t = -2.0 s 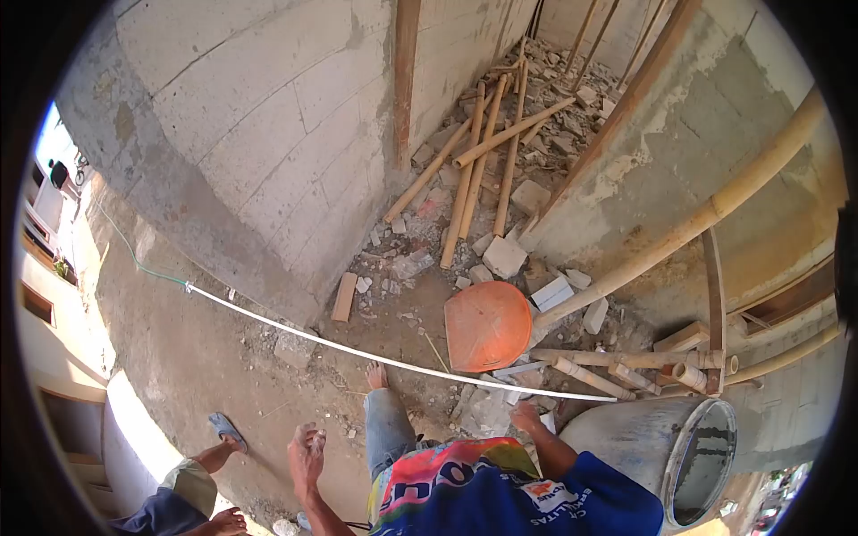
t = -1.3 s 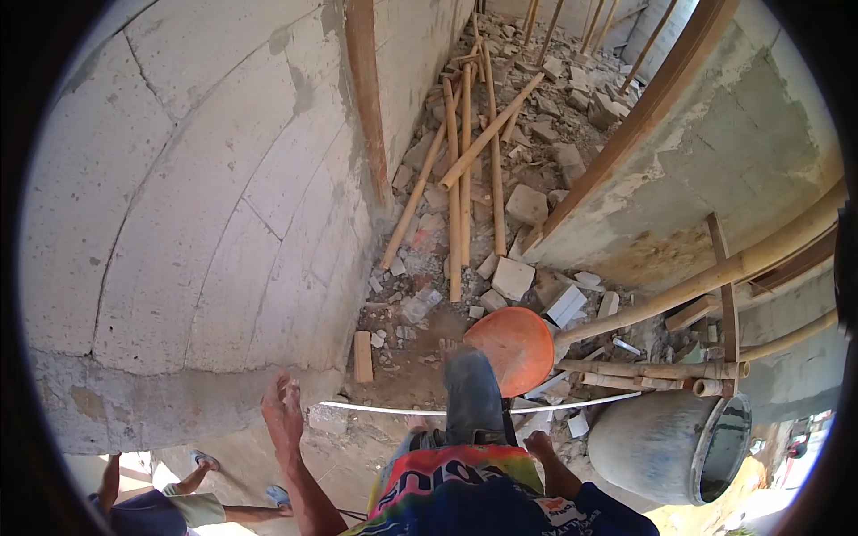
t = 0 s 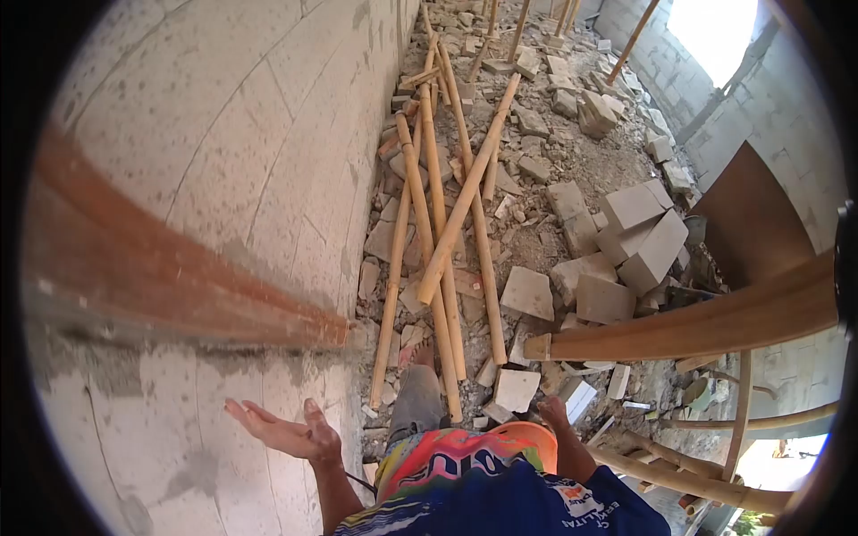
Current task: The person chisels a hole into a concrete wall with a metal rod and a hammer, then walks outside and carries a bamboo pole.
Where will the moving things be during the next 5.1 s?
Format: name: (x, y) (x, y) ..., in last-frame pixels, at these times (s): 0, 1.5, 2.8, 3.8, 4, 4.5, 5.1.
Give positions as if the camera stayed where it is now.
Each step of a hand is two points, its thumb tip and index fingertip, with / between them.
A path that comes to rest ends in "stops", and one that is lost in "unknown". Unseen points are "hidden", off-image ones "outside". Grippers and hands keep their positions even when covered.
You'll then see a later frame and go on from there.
short dark brown bamboo pole: (479, 60) (479, 60) (479, 60) (479, 60) (479, 60) (468, 80) (479, 71)
left hand: (302, 405)/(240, 412) (319, 70)/(310, 42) (395, 66)/(376, 69) (494, 45)/(486, 49) (486, 56)/(478, 58) (477, 80)/(468, 78) (484, 85)/(477, 84)
right hand: (539, 405)/(541, 408) (562, 178)/(564, 180) (608, 114)/(608, 116) (551, 69)/(552, 72) stops

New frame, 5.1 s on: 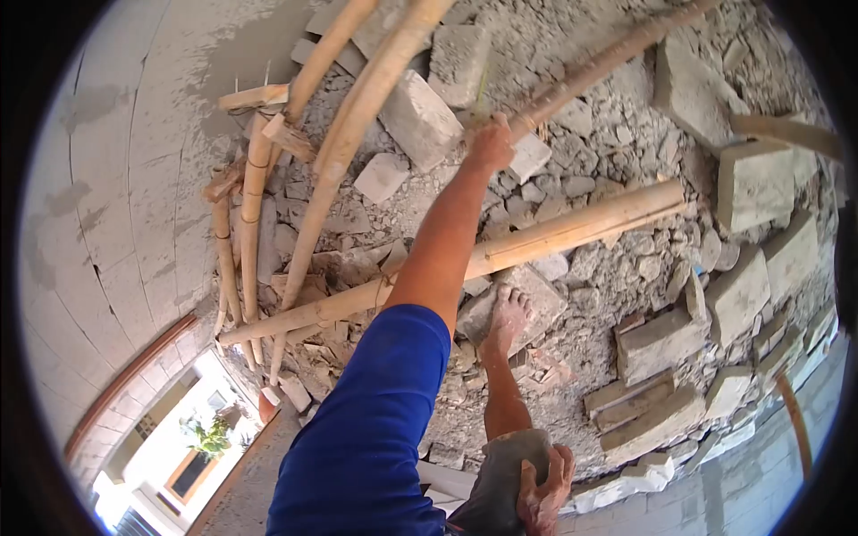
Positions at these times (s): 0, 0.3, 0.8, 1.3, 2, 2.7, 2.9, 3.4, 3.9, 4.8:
short dark brown bamboo pole: (606, 62) (641, 99) (319, 436) (202, 501) (278, 489) (115, 411) (107, 413) (113, 390) (150, 370) (172, 392)
left hand: (511, 146)/(499, 124) (533, 252)/(524, 218) (261, 529)/(268, 503) outside/(207, 528) outside (226, 528)/(221, 532) outside (198, 523)/outside (198, 521)/outside (213, 533)/outside
right hand: (528, 467)/(549, 451) (504, 474)/(524, 461) (444, 476)/(465, 468) (255, 502)/(278, 478) (219, 473)/(231, 463) (116, 470)/(109, 457) (116, 465)/(109, 456) (130, 435)/(124, 430) (158, 424)/(153, 416) (169, 413)/(166, 406)

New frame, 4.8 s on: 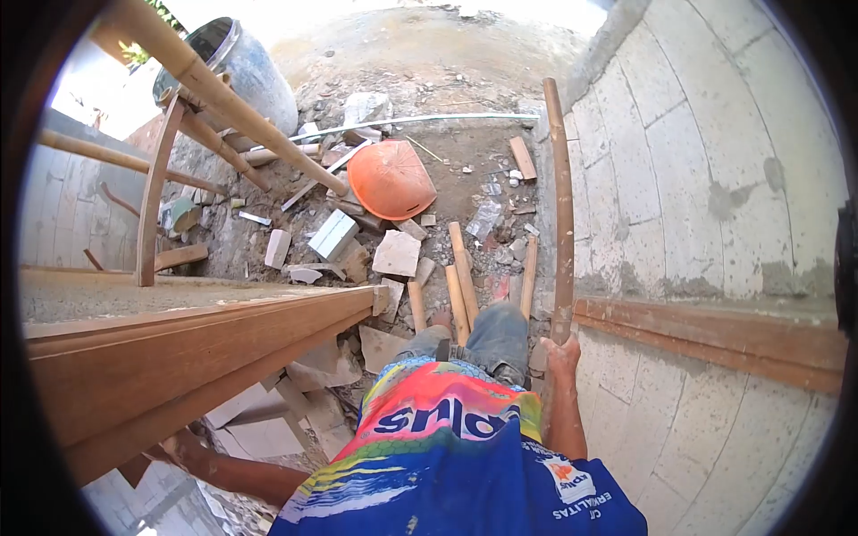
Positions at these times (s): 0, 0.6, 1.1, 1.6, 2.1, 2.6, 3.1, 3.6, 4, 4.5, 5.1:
short dark brown bamboo pole: (563, 288) (536, 128) (503, 54) (479, 20) outside outside (370, 18) (382, 6) outside outside outside
left hand: (150, 426)/(137, 393) (166, 480)/(155, 460) (193, 402)/(195, 424) (322, 213)/(337, 227) (318, 78)/(320, 89) (302, 39)/(302, 49) (389, 113)/(393, 124) (369, 94)/(371, 105) (296, 55)/(296, 67) (279, 9)/(275, 16) outside
right hand: (546, 341)/(560, 334) (540, 167)/(547, 166) (511, 74)/(514, 74) (488, 32)/(494, 32) (443, 5)/(447, 4) (395, 29)/(397, 28) (381, 42)/(380, 40) outside outside outside outside

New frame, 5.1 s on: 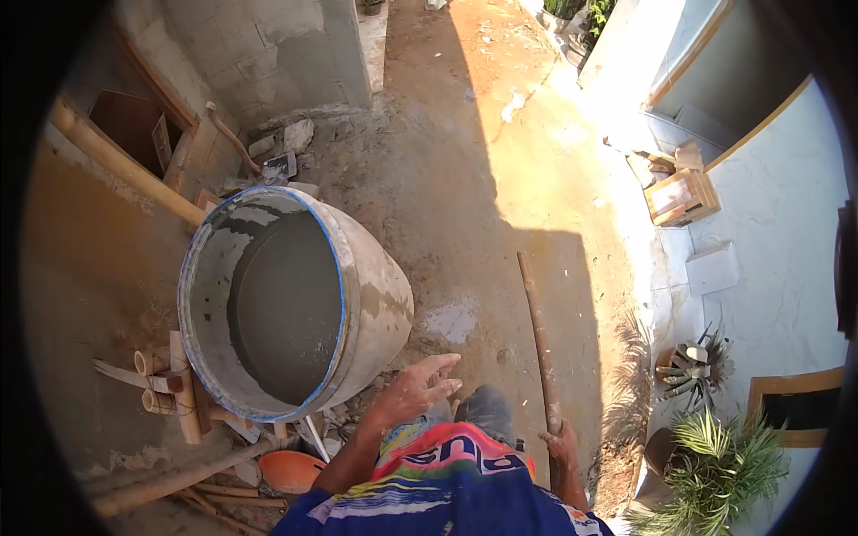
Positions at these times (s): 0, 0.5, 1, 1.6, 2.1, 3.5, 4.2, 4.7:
short dark brown bamboo pole: (550, 389) (566, 225) (520, 114) (487, 44) (464, 8) outside outside outside
left hand: (453, 381)/(449, 355) (470, 154)/(459, 153) (411, 55)/(404, 58) outside/(410, 2) outside outside outside outside
right hand: (541, 433)/(556, 423) (578, 267)/(586, 265) (539, 129)/(542, 134) (495, 52)/(501, 51) (469, 13)/(476, 13) outside outside outside

